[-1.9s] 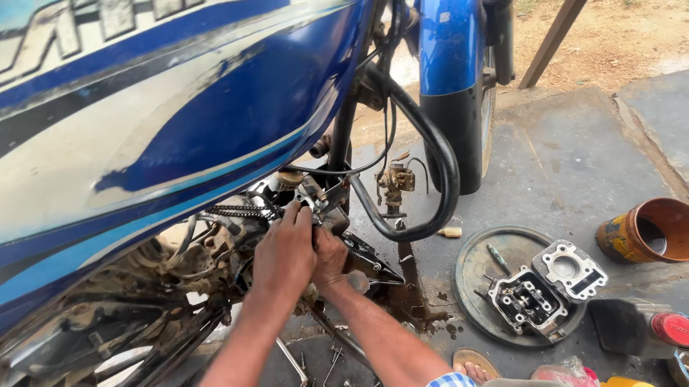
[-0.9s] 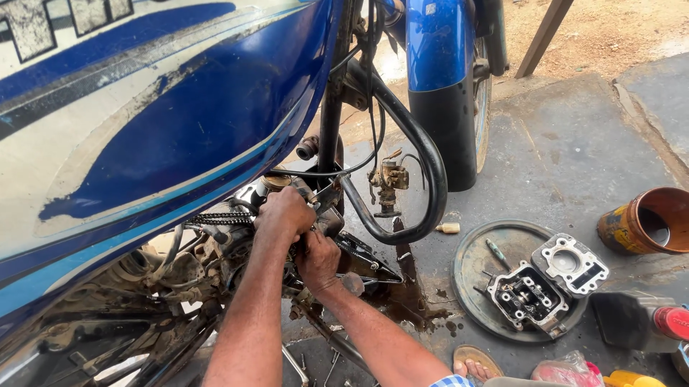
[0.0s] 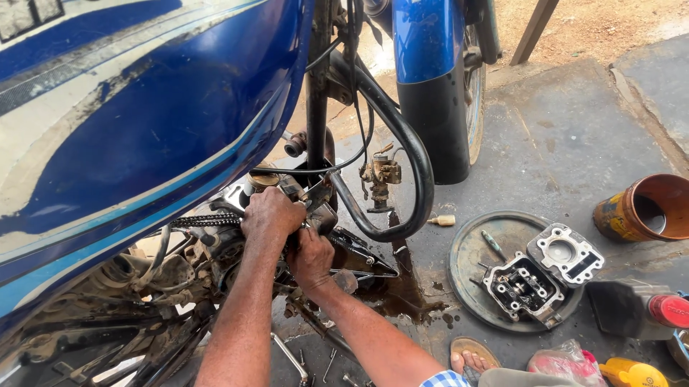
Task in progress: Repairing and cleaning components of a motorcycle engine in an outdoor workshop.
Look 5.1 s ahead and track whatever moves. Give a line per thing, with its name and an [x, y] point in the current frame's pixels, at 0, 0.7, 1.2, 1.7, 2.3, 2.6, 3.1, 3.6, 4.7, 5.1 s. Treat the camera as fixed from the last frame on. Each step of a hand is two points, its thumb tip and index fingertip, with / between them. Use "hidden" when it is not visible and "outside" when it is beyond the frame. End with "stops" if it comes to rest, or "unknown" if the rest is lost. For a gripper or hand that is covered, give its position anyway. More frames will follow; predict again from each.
left hand: [299, 212]/[283, 211] [303, 210]/[281, 212] [297, 206]/[285, 207] [284, 205]/[281, 204] [274, 199]/[273, 200] [267, 187]/[266, 185] [231, 169]/[218, 175] [229, 225]/[228, 226] outside outside
right hand: [296, 243]/[299, 237] [297, 239]/[299, 239] [289, 235]/[297, 236] [294, 239]/[296, 235] [293, 236]/[297, 234] [293, 234]/[298, 235] [309, 229]/[311, 225] [299, 218]/[303, 198] outside outside

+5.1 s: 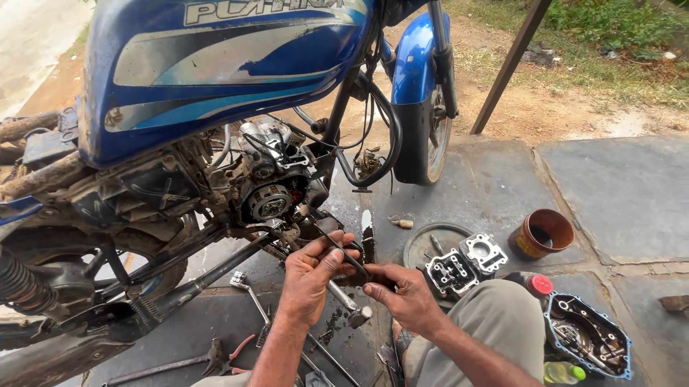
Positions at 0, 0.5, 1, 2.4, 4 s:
black cam chain guide strips: [344, 255] [357, 268] [367, 273] hidden hidden
left hand: [336, 250]/[342, 234] [344, 261]/[351, 243] [364, 287]/[365, 272] [297, 326]/[299, 327] [355, 282]/[337, 288]
right hand: [366, 292]/[362, 271] [376, 274]/[371, 263] [373, 264]/[369, 258] [454, 333]/[451, 322] [496, 334]/[496, 326]

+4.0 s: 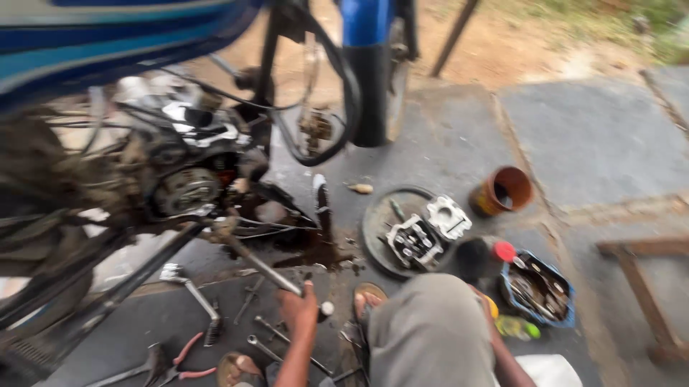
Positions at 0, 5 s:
right hand: [459, 313]/[458, 303] [585, 354]/[586, 356]

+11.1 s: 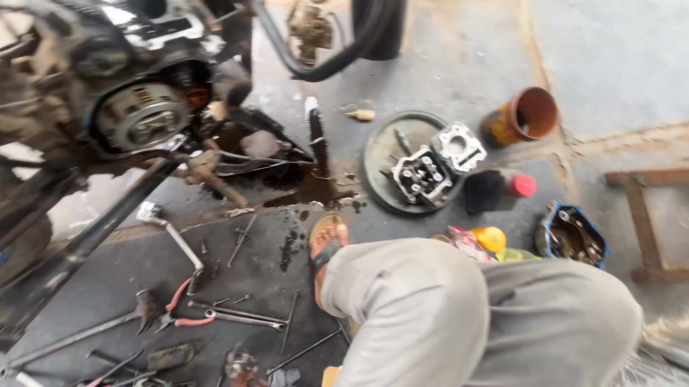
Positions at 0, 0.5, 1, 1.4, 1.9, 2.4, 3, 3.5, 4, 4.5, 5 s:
grey cloth rag: hidden hidden [313, 212] [466, 217] [682, 316] [415, 244] outside [529, 361] stops
dark patterned rag: hidden hidden [275, 128] [411, 90] [396, 262] [390, 266] [382, 270] stops
finned engine cylinder block: [459, 148] [459, 148] [459, 148] [459, 148] [459, 148] [459, 148] [459, 148] [459, 148] [470, 156] [473, 134] [472, 81]
dark oil bottle with red cap: [495, 190] [495, 190] [495, 190] [495, 190] [495, 190] [495, 190] [495, 190] [495, 190] [511, 191] [513, 190] [554, 186]

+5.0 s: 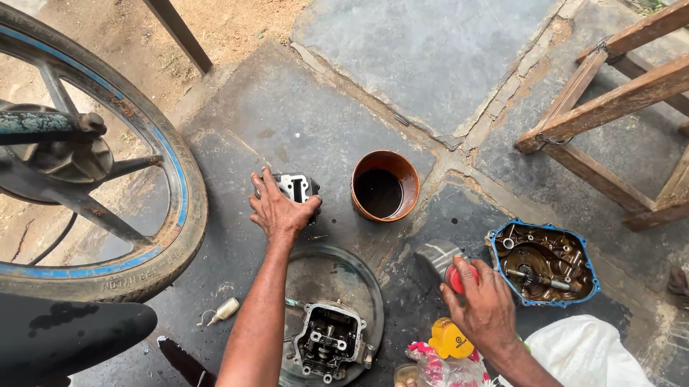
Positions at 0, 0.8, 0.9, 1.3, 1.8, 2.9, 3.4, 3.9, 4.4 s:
finned engine cylinder block: [291, 196] [291, 201] [284, 210] [257, 330] [313, 384] [326, 304] [318, 370] [318, 362] [329, 371]
round grey metal tray: [319, 315] [319, 316] [320, 323] [307, 295] [291, 191] [285, 168] [283, 173] [279, 168] [280, 168]
engine cylinder head with rockers: [329, 341] [331, 342] [333, 349] [325, 313] [291, 207] [286, 182] stops
small teal-handled tool: [294, 303] [296, 302] [292, 309] [275, 284] [273, 166] [266, 146] [263, 150] stops
left hand: [315, 204]/[264, 171] [317, 221]/[272, 178] [313, 225]/[265, 185] [293, 349]/[216, 302] [303, 379]/[296, 362] [356, 325]/[312, 283] outside/[296, 340] [346, 384]/[301, 337] outside/[311, 347]
right hand: [442, 293]/[457, 259] [372, 317]/[389, 310] [374, 318]/[390, 311] [364, 285]/[376, 279] [334, 213]/[348, 218] [415, 321]/[412, 314] [298, 222]/[319, 203] [292, 215]/[313, 208] [300, 212]/[318, 204]

